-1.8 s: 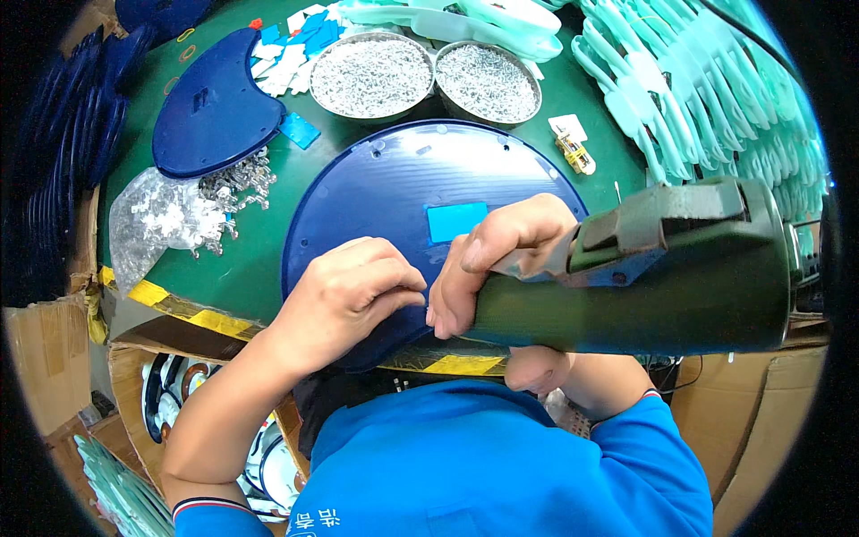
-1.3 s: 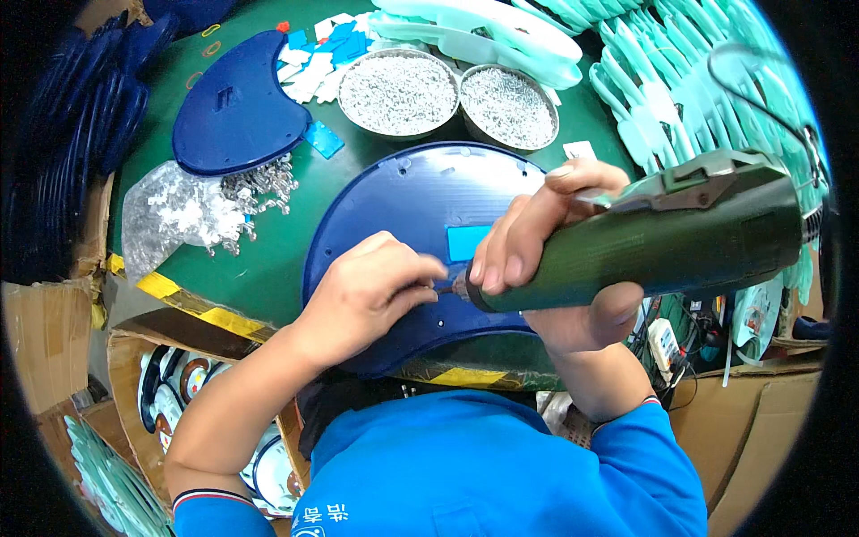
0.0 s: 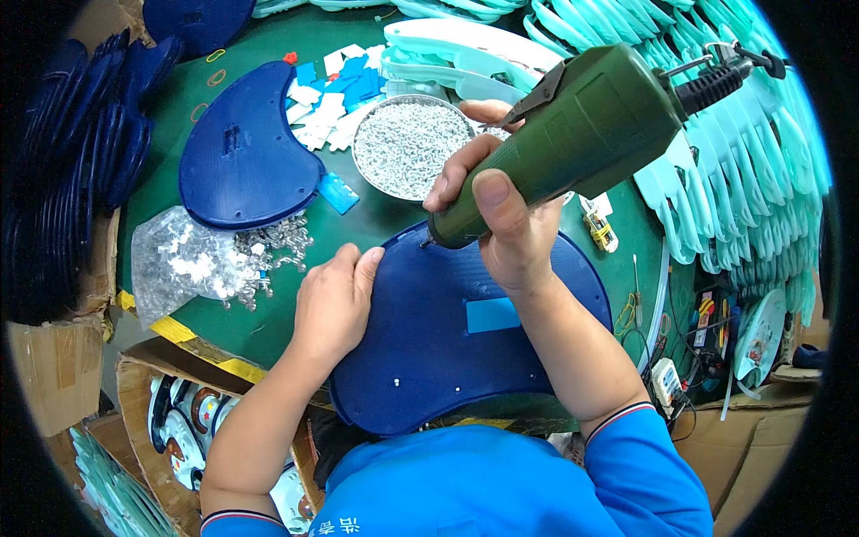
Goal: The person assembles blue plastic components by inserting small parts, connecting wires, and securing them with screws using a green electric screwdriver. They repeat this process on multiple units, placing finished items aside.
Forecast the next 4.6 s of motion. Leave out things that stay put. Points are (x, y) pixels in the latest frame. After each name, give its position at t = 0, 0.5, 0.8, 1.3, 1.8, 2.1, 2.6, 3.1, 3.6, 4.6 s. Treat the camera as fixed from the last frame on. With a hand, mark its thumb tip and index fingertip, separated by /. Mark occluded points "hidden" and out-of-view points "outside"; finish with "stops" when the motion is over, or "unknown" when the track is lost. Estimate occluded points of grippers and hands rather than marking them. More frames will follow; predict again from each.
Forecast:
green electric screwdriver: (564, 141) (532, 121) (571, 136) (545, 310) (667, 284) (689, 248) (697, 204) (701, 241) (714, 261) (731, 292)
left hand: (384, 256)/(356, 274) (405, 247)/(394, 247) (402, 247)/(394, 236) (375, 381)/(377, 365) (453, 330)/(446, 319) (487, 261)/(483, 237) (448, 169)/(445, 161) (512, 288)/(516, 277) (497, 323)/(488, 309) (579, 316)/(600, 294)
right hand: (484, 179)/(467, 107) (442, 200)/(413, 129) (497, 174)/(463, 95) (522, 413)/(404, 271) (699, 341)/(572, 201) (700, 294)/(605, 176) (679, 223)/(621, 152) (717, 270)/(622, 171) unknown

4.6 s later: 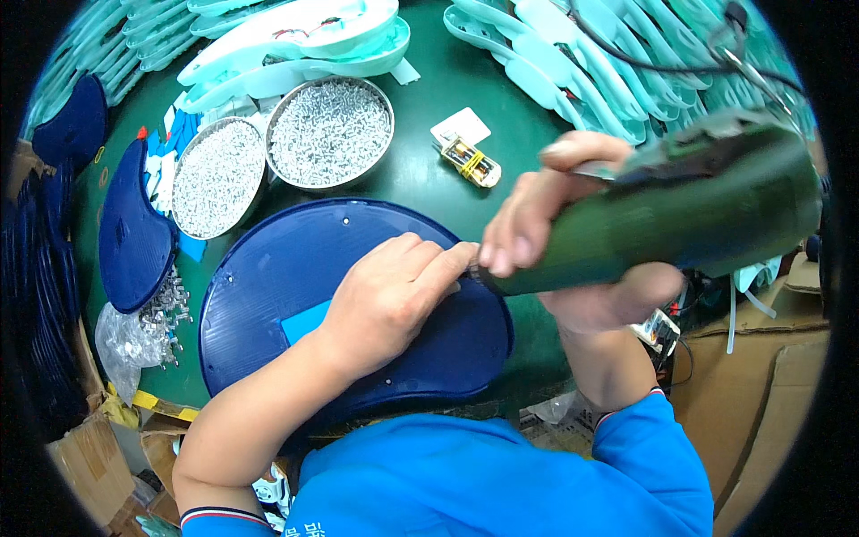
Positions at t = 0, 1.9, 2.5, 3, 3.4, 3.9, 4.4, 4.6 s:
green electric screwdriver: (658, 217) (168, 182) (154, 267) (126, 216) (210, 103) (139, 153) (158, 155) (169, 160)
navy toy unit with light blue battery lid: (342, 302) (324, 341) (320, 340) (287, 341) (335, 337) (356, 340) (377, 336) (376, 333)
left hand: (451, 287)/(465, 253) (255, 277)/(262, 273) (258, 278)/(265, 272) (248, 290)/(239, 271) (261, 292)/(274, 267) (265, 295)/(278, 263) (267, 295)/(275, 264) (243, 274)/(242, 252)
right hand: (695, 301)/(522, 133) (217, 151)/(143, 155) (187, 335)/(139, 217) (74, 211)/(114, 177) outside/(172, 82) (152, 87)/(127, 167) (192, 95)/(145, 179) (137, 298)/(166, 187)

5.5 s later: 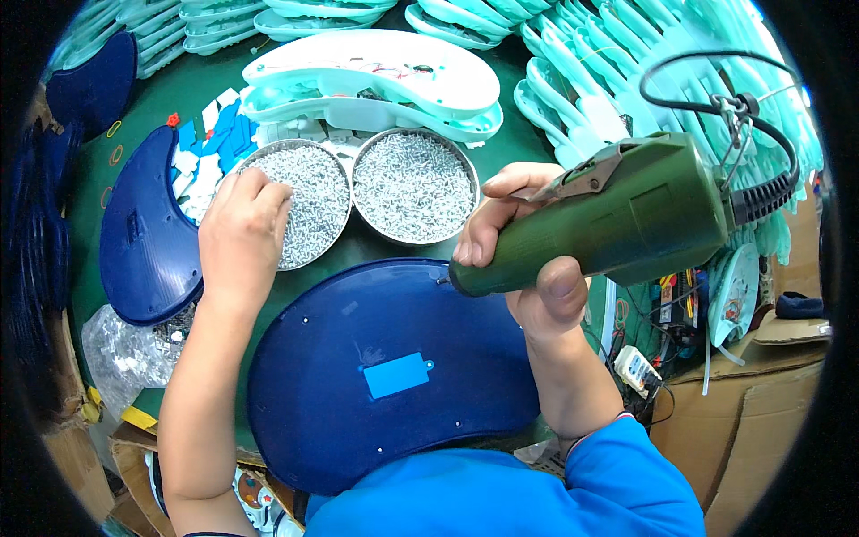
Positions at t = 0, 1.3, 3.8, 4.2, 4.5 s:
green electric screwdriver: (604, 217) (198, 477) hidden (640, 292) (640, 292)
left hand: (289, 203)/(287, 197) (281, 420)/(264, 419) outside (138, 394)/(116, 374) (190, 195)/(156, 190)
right hand: (555, 281)/(488, 167) (217, 511)/(180, 367) unknown

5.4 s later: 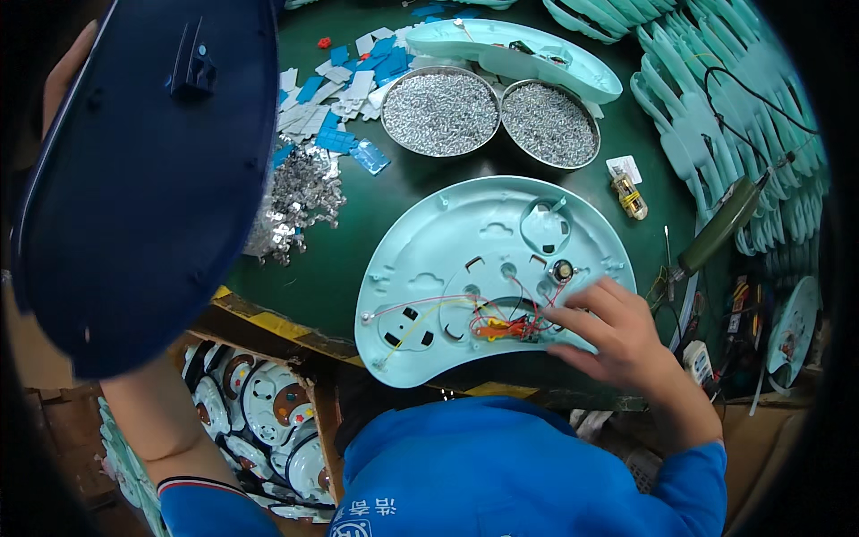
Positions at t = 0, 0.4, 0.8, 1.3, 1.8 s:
navy crescent plastic cover: (154, 168) (159, 255) (358, 279) (363, 273) (353, 277)
mint plastic housing with wires: (490, 268) (536, 263) stops
wired metal battery contact: (368, 318) (383, 299) (401, 276) (407, 289) (406, 301)
left hand: (146, 75)/(168, 56) (109, 230)/(173, 160) (243, 288)/(318, 242) (234, 306)/(365, 254) (219, 312)/(343, 248)
right hand: (555, 350)/(552, 322) (415, 328)/(406, 315) (418, 290)/(414, 281) (427, 301)/(421, 285) (410, 330)/(410, 306)

